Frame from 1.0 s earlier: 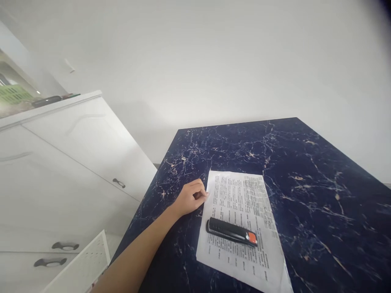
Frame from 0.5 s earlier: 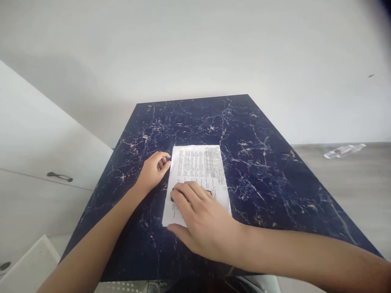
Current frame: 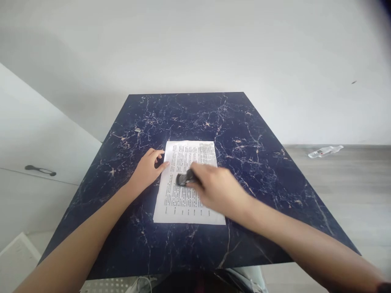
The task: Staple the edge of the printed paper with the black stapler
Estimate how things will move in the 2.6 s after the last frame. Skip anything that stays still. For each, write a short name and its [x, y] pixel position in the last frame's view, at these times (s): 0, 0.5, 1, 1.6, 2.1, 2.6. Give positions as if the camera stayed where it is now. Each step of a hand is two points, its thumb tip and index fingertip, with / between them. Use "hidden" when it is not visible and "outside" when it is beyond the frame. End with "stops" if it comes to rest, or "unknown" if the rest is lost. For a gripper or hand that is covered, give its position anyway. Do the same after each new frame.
black stapler: [191, 178] [234, 159] [233, 164] [229, 166] [225, 170] [219, 169]
left hand: [166, 162]/[166, 154] [164, 158]/[162, 150] [177, 174]/[180, 166] [174, 173]/[176, 164] [178, 175]/[180, 166] [180, 175]/[182, 167]
right hand: [193, 181]/[193, 180] [233, 164]/[237, 162] [226, 169]/[226, 162] [227, 150]/[230, 166] [219, 154]/[224, 170] [216, 154]/[223, 166]

